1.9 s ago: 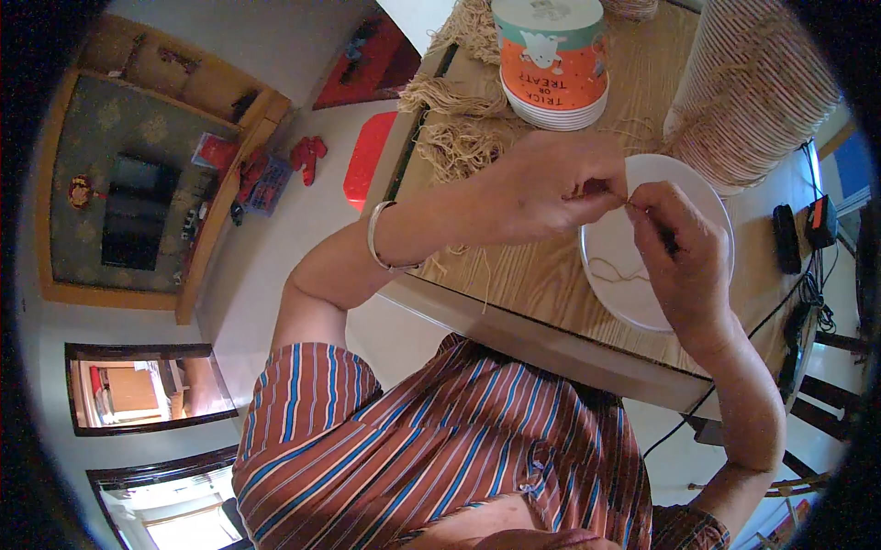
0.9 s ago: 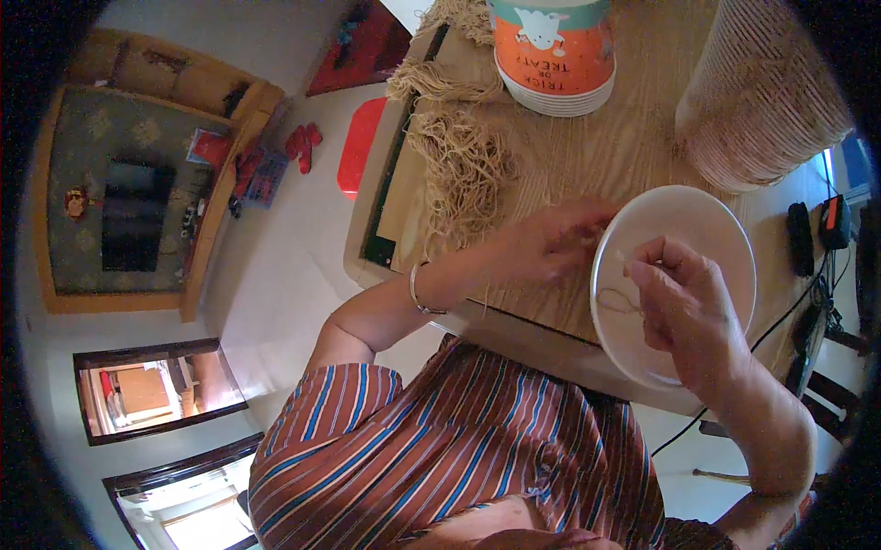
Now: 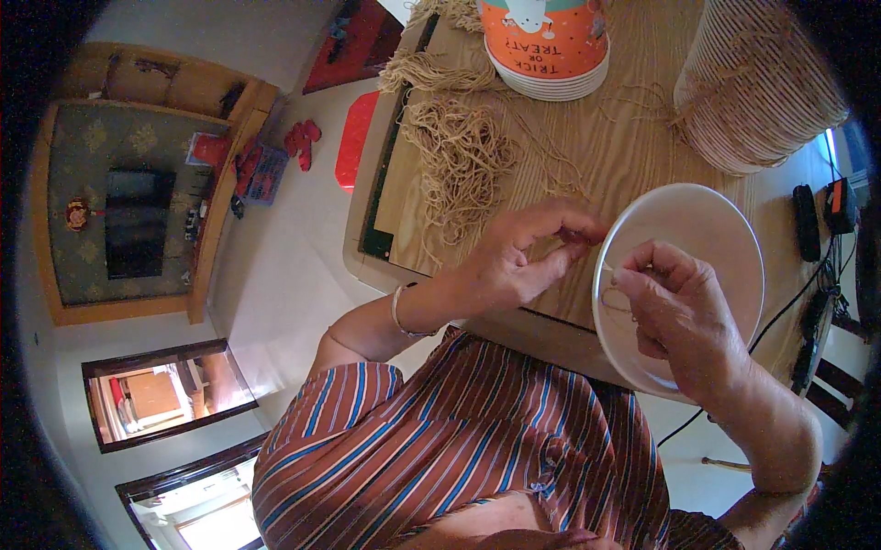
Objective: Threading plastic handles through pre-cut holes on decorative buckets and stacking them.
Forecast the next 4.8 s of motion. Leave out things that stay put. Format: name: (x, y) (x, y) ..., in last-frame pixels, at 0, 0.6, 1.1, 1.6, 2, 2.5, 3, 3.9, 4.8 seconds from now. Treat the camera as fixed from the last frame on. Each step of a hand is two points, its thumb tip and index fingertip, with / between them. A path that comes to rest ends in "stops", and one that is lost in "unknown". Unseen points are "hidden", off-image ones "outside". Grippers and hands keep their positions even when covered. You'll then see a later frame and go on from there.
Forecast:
orange paper bucket with white interior: (676, 286) (674, 287) (673, 286) (672, 286) (671, 282) (675, 272) (673, 261) (678, 260) (683, 261)
tan twine handle: (610, 300) (608, 301) (606, 299) (605, 299) (603, 296) (603, 247) (643, 207) (644, 246) (637, 255)
left hand: (569, 255)/(597, 233) (570, 261)/(590, 241) (579, 274)/(585, 247) (577, 270)/(581, 255) (569, 263)/(575, 246) (583, 214)/(589, 203) (648, 198)/(653, 180) (639, 197)/(648, 177) (617, 253)/(623, 239)
right hand: (623, 274)/(627, 283) (617, 268)/(621, 277) (614, 266)/(611, 275) (608, 260)/(609, 270) (605, 267)/(604, 274) (609, 265)/(605, 273) (636, 250)/(629, 206) (636, 211)/(647, 221) (643, 220)/(642, 234)

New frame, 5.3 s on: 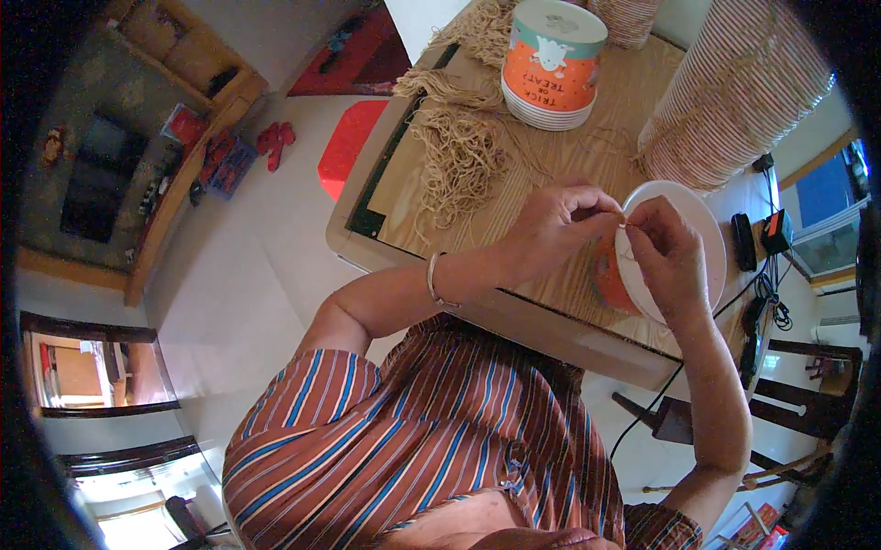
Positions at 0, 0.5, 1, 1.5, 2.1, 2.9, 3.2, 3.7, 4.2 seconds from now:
left hand: (612, 222)/(614, 215) (621, 219)/(623, 220) (619, 228)/(622, 225) (622, 237)/(623, 228) (620, 230)/(624, 218) (621, 222)/(629, 226) (625, 220)/(631, 226) (630, 229)/(630, 231) (631, 232)/(629, 231)
right hand: (630, 230)/(632, 227) (636, 230)/(636, 223) (634, 227)/(640, 229) (640, 223)/(638, 231) (644, 220)/(642, 232) (639, 231)/(647, 222) (640, 233)/(642, 223) (640, 223)/(643, 227) (649, 215)/(641, 228)

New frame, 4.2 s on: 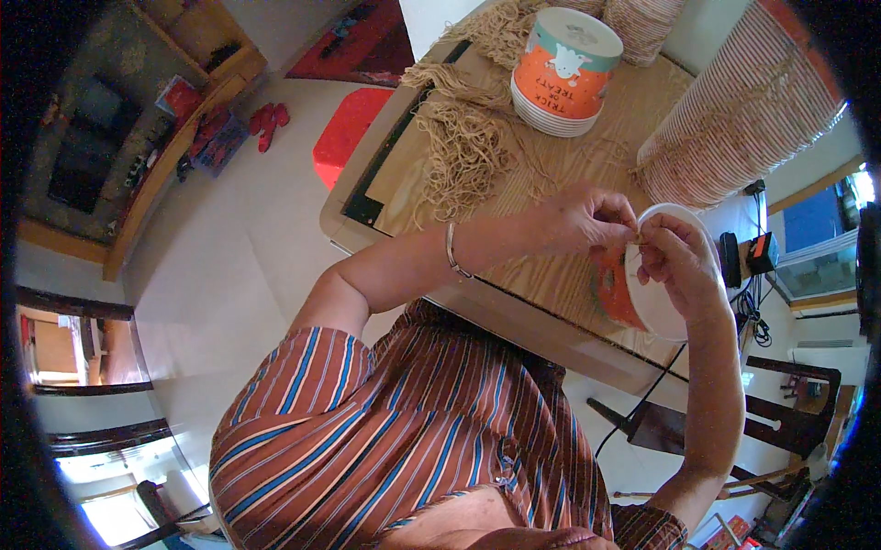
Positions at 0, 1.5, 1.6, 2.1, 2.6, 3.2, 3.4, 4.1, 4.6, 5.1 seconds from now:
left hand: (632, 240)/(629, 239) (632, 241)/(628, 239) (632, 239)/(629, 238) (631, 237)/(626, 236) (621, 234)/(618, 233) (613, 245)/(609, 235) (612, 249)/(608, 235) (615, 256)/(608, 244) (619, 255)/(623, 243) (620, 259)/(619, 252)
right hand: (651, 226)/(642, 237) (654, 215)/(646, 236) (657, 216)/(648, 231) (643, 238)/(644, 239) (641, 244)/(645, 249) (640, 232)/(636, 238) (636, 227)/(634, 233) (638, 237)/(641, 237) (634, 237)/(637, 242) (662, 233)/(673, 219)

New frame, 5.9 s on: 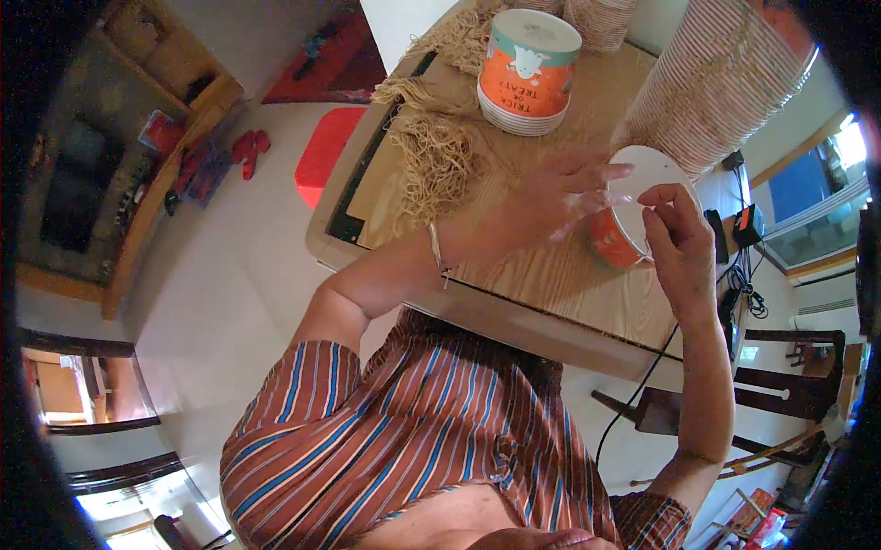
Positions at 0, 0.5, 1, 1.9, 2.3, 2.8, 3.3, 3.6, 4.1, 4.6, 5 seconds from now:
orange paper bucket with white interior: (640, 208) (623, 236) (630, 244) stops
tan twine handle: (644, 210) (662, 250) (671, 241) (638, 195) (626, 203) (617, 229) (602, 261) (601, 265) (610, 284) (609, 280) (607, 275)
left hand: (590, 209)/(617, 197) (630, 285)/(630, 264) (647, 225)/(642, 232) (631, 194)/(629, 186) (585, 174)/(580, 178) (597, 199)/(590, 191) (592, 190)/(593, 184) (581, 175)/(578, 164) (610, 207)/(583, 207) (619, 219)/(597, 217) (614, 214)/(598, 216)
right hand: (650, 217)/(647, 206) (671, 234)/(670, 221) (687, 256)/(691, 246) (639, 198)/(643, 159) (643, 226)/(637, 222) (609, 200)/(611, 170) (602, 200)/(603, 203) (611, 207)/(611, 216) (621, 230)/(618, 238) (615, 231)/(614, 233) (616, 226)/(613, 229)

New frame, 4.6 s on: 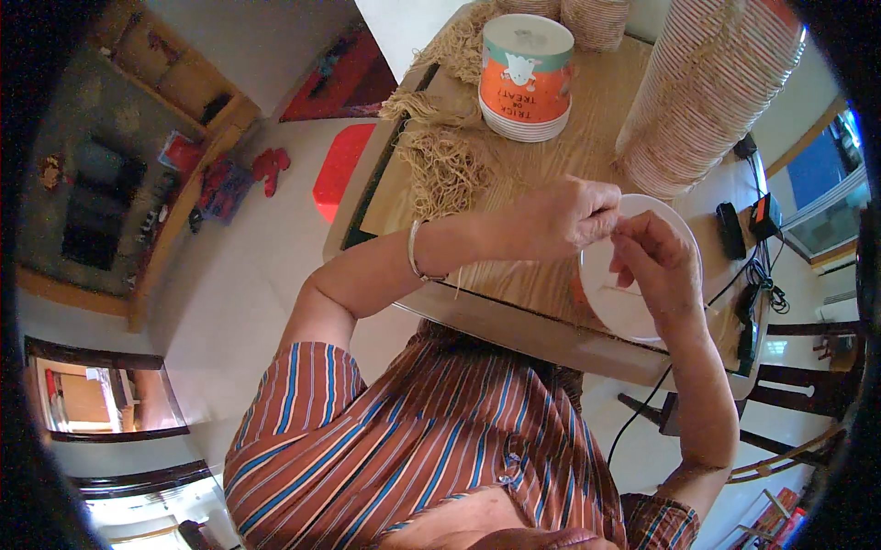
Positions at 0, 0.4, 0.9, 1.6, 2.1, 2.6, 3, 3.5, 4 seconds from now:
tan twine handle: (613, 286) (610, 281) (615, 279) (606, 285) (602, 285) (601, 286) (599, 282) (594, 280) (584, 224)
left hand: (619, 223)/(598, 222) (614, 218)/(599, 221) (609, 223)/(600, 220) (574, 228)/(580, 222) (572, 236)/(585, 224) (573, 237)/(583, 225) (569, 245)/(580, 229) (570, 242)/(576, 231) (553, 202)/(554, 199)
right hand: (617, 235)/(616, 238) (618, 230)/(615, 233) (620, 238)/(627, 230) (608, 247)/(605, 254) (604, 247)/(600, 254) (603, 245)/(599, 252) (598, 242)/(594, 249) (594, 239)/(588, 245) (602, 246)/(602, 251)

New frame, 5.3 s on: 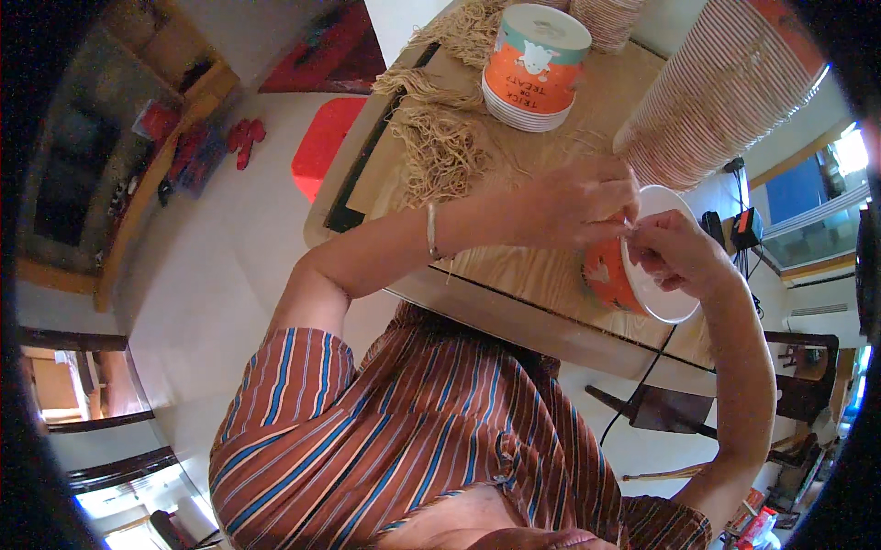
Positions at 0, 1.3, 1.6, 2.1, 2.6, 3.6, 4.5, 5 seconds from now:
tan twine handle: (629, 230) (605, 245) (594, 242) (608, 228) (618, 218) (619, 244) (609, 224) (617, 224)
left hand: (626, 235)/(627, 220) (588, 258)/(585, 237) (565, 242)/(567, 244) (583, 206)/(595, 199) (610, 218)/(619, 216) (601, 254)/(615, 242) (600, 226)/(603, 218) (613, 225)/(609, 214)
right hand: (629, 234)/(637, 259) (622, 225)/(611, 239) (622, 225)/(614, 240) (619, 242)/(615, 225) (606, 257)/(604, 221) (620, 218)/(621, 240) (614, 232)/(615, 238) (623, 232)/(625, 229)

